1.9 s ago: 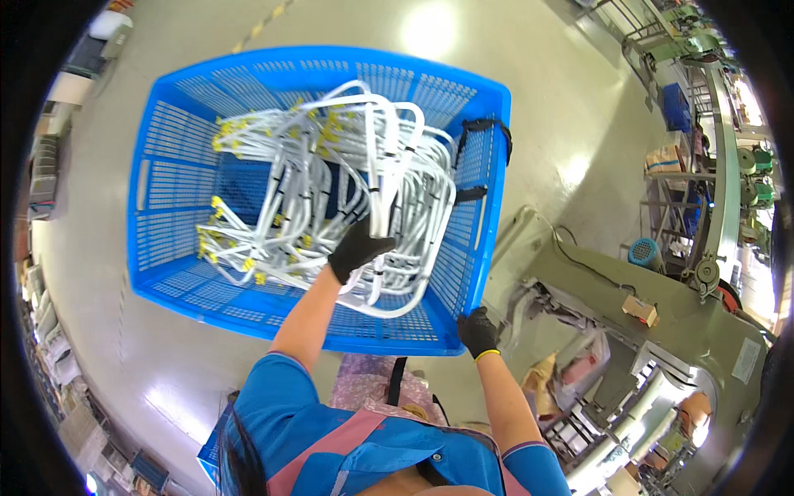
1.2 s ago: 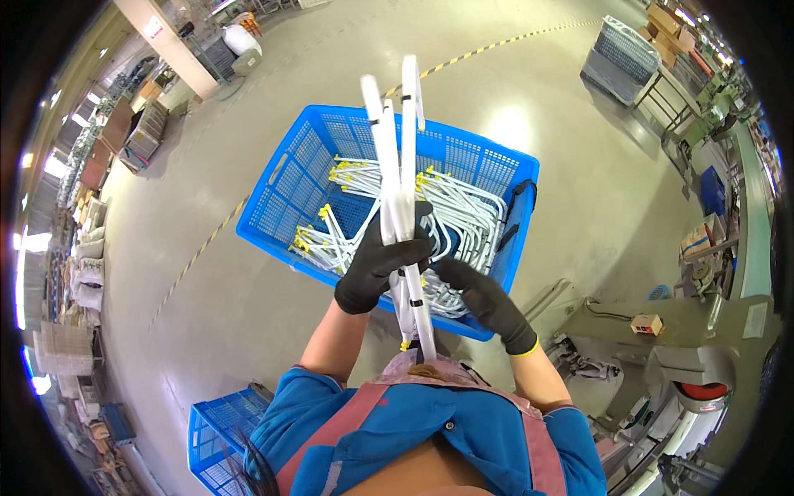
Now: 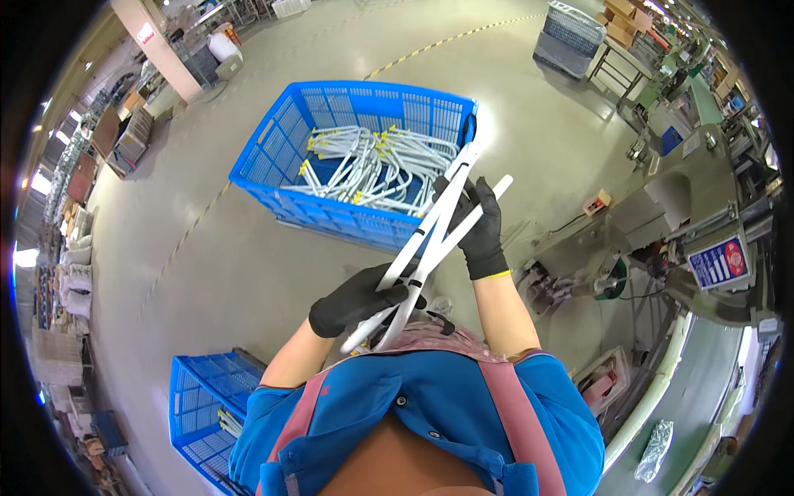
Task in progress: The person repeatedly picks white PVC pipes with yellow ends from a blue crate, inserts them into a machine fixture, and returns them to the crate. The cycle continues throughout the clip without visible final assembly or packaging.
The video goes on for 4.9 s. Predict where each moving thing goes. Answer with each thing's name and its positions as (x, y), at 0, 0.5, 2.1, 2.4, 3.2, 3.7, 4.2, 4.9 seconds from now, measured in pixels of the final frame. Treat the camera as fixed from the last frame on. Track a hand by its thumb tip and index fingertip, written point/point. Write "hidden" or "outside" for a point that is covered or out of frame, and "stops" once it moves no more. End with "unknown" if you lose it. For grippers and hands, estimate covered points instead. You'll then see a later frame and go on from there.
bundle of white U-shaped pipes with yellow ends: (428, 248) (401, 307) (507, 328) (524, 340) (527, 342) (537, 326) (531, 322) (523, 318)
left hand: (409, 294)/(417, 272) (359, 392)/(347, 337) (462, 342)/(475, 339) (504, 373)/(510, 358) (461, 377)/(469, 357) (479, 349)/(489, 337) (477, 341)/(482, 334) (485, 327)/(480, 330)
right hand: (484, 182)/(460, 175) (478, 241)/(445, 231) (490, 358)/(476, 354) (493, 407)/(476, 408) (605, 296)/(613, 283) (622, 271)/(624, 265) (618, 278)/(622, 275) (607, 271)/(607, 264)

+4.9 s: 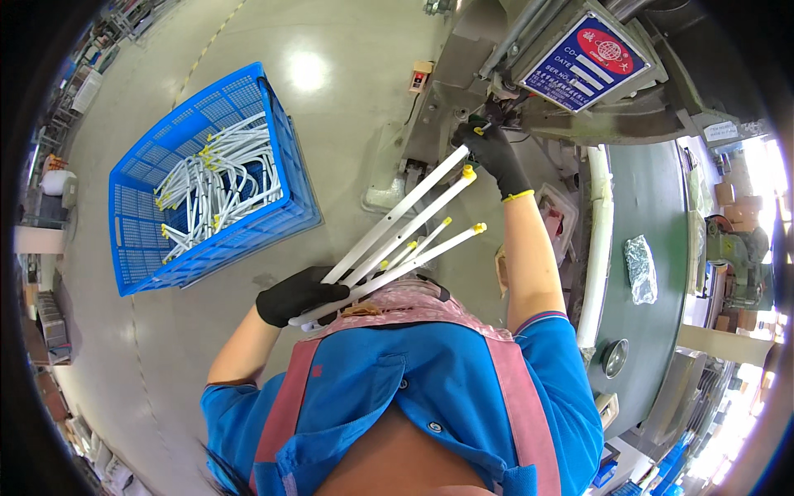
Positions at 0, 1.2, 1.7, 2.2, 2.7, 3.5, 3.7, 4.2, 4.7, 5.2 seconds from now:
bundle of white U-shaped pipes with yellow ends: (388, 248) (389, 253) (395, 255) (384, 248) (375, 247) (378, 248) (379, 244) (369, 246) (359, 246) (365, 252)
left hand: (347, 289)/(350, 290) (365, 296)/(372, 283) (365, 298)/(373, 284) (358, 291)/(366, 282) (353, 289)/(361, 282) (344, 314)/(354, 293) (344, 311)/(354, 288) (341, 308)/(346, 293) (347, 301)/(351, 289) (348, 312)/(349, 295)
right hand: (461, 139)/(458, 132) (464, 156)/(463, 156) (498, 157)/(490, 154) (475, 128)/(472, 126) (466, 122)/(466, 124) (463, 181)/(462, 176) (469, 174)/(469, 168) (481, 138)/(484, 129) (473, 133)/(477, 126) (467, 144)/(466, 140)

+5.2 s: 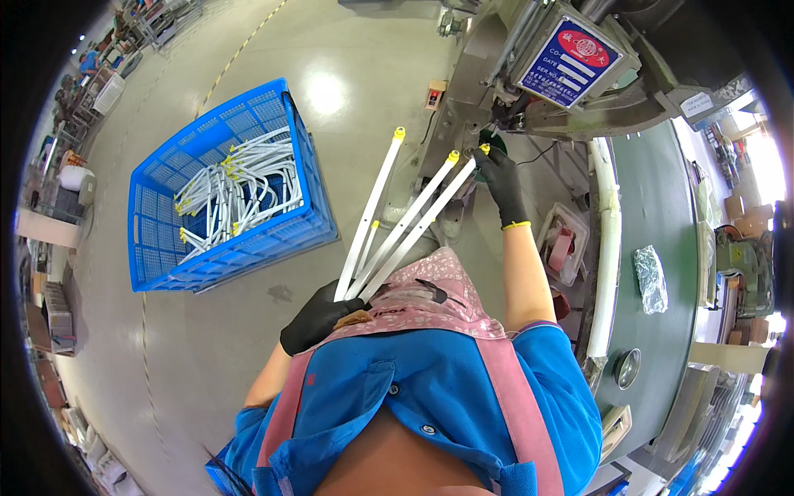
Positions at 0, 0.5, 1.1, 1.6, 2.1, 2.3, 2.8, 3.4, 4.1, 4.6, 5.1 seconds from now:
bundle of white U-shaped pipes with yellow ends: (382, 252) (387, 248) (397, 205) (472, 201) (476, 224) (456, 234) (458, 230) (412, 255) (409, 240) (405, 244) (401, 251)
left hand: (363, 304)/(365, 291) (364, 303)/(368, 288) (411, 212)/(406, 171) (431, 207)/(465, 150) (366, 304)/(408, 250) (414, 311)/(415, 295) (447, 272)/(454, 261) (384, 309)/(386, 288) (368, 296)/(379, 276) (365, 287)/(372, 271) (367, 290)/(370, 280)
right hand: (478, 154)/(478, 152) (474, 202)/(468, 208) (456, 285)/(440, 294) (540, 227)/(494, 211) (569, 189)/(539, 168) (493, 199)/(467, 186) (421, 301)/(404, 297) (498, 151)/(487, 147) (496, 148)/(495, 140) (485, 144)/(484, 139) (479, 142)/(477, 140)

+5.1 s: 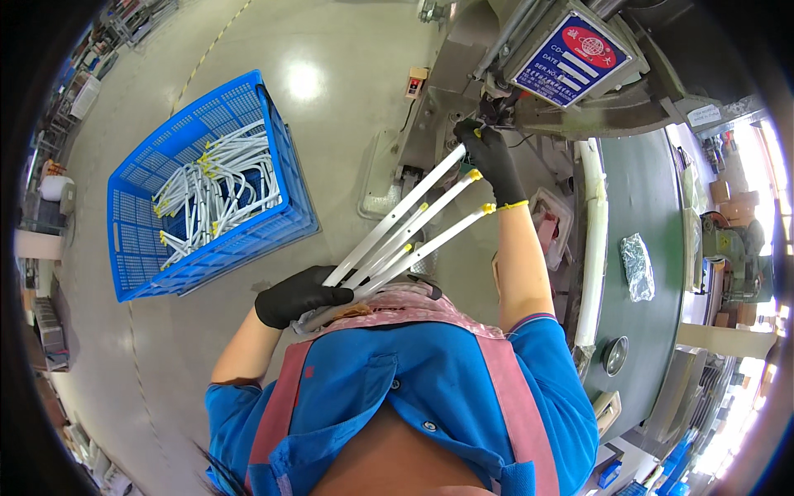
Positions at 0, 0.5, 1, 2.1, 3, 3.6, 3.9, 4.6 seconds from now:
bundle of white U-shaped pipes with yellow ends: (385, 252) (390, 256) (388, 254) (374, 247) (376, 255) (375, 257) (380, 254) (366, 246)
left hand: (351, 295)/(354, 282) (362, 295)/(369, 287) (363, 296)/(366, 284) (346, 289)/(355, 283) (353, 312)/(359, 302) (355, 308)/(361, 305) (356, 315)/(360, 297) (342, 303)/(349, 282)
right hand: (463, 134)/(460, 131) (471, 159)/(477, 151) (479, 173)/(479, 162) (463, 123)/(471, 106) (454, 128)/(450, 127) (452, 142)/(454, 139) (466, 179)/(460, 178) (474, 135)/(473, 129)

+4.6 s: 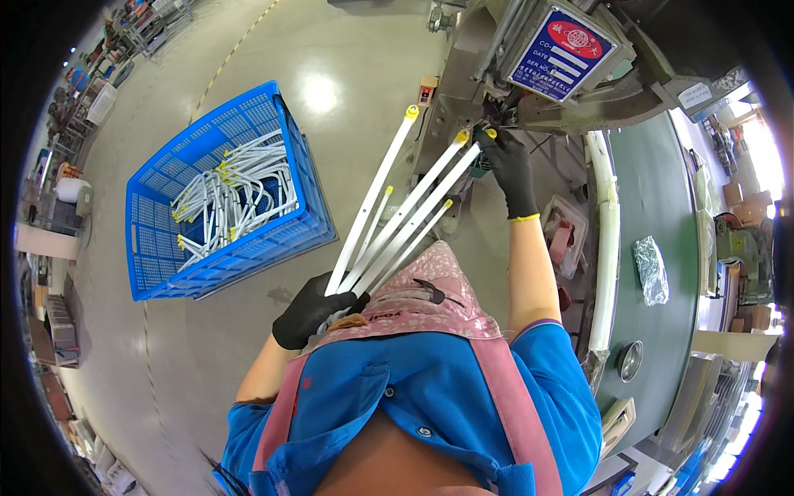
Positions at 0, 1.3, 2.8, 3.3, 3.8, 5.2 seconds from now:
bundle of white U-shaped pipes with yellow ends: (378, 246) (383, 250) (395, 244) (391, 243) (383, 247) (378, 238)
left hand: (354, 301)/(361, 281) (360, 312)/(362, 302) (373, 307)/(375, 292) (366, 298)/(371, 289) (359, 312)/(361, 297) (357, 295)/(359, 284)
right hand: (482, 138)/(482, 133) (462, 146)/(464, 137) (474, 145)/(478, 139) (459, 141)/(458, 134) (459, 136)/(457, 138) (473, 211)/(464, 215)

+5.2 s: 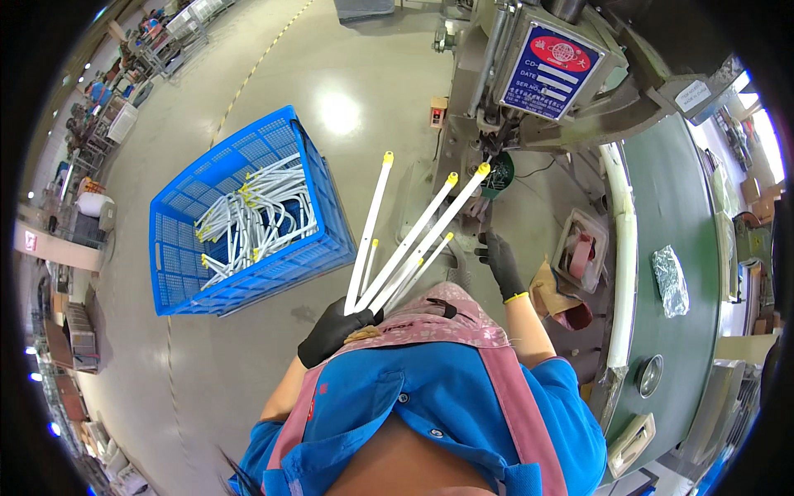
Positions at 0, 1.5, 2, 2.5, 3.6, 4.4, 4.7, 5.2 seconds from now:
bundle of white U-shaped pipes with yellow ends: (395, 260) (338, 375) outside outside outside outside outside hidden
left hand: (371, 317)/(374, 307) (416, 457)/(377, 430) outside outside (461, 482)/(463, 478) (411, 441)/(407, 441) (346, 389)/(342, 388) (282, 319)/(278, 315)
right hand: (487, 231)/(479, 236) (412, 357)/(403, 368) outside outside (396, 461)/(390, 458) (384, 365)/(385, 356) (378, 289)/(384, 283) (335, 247)/(348, 235)

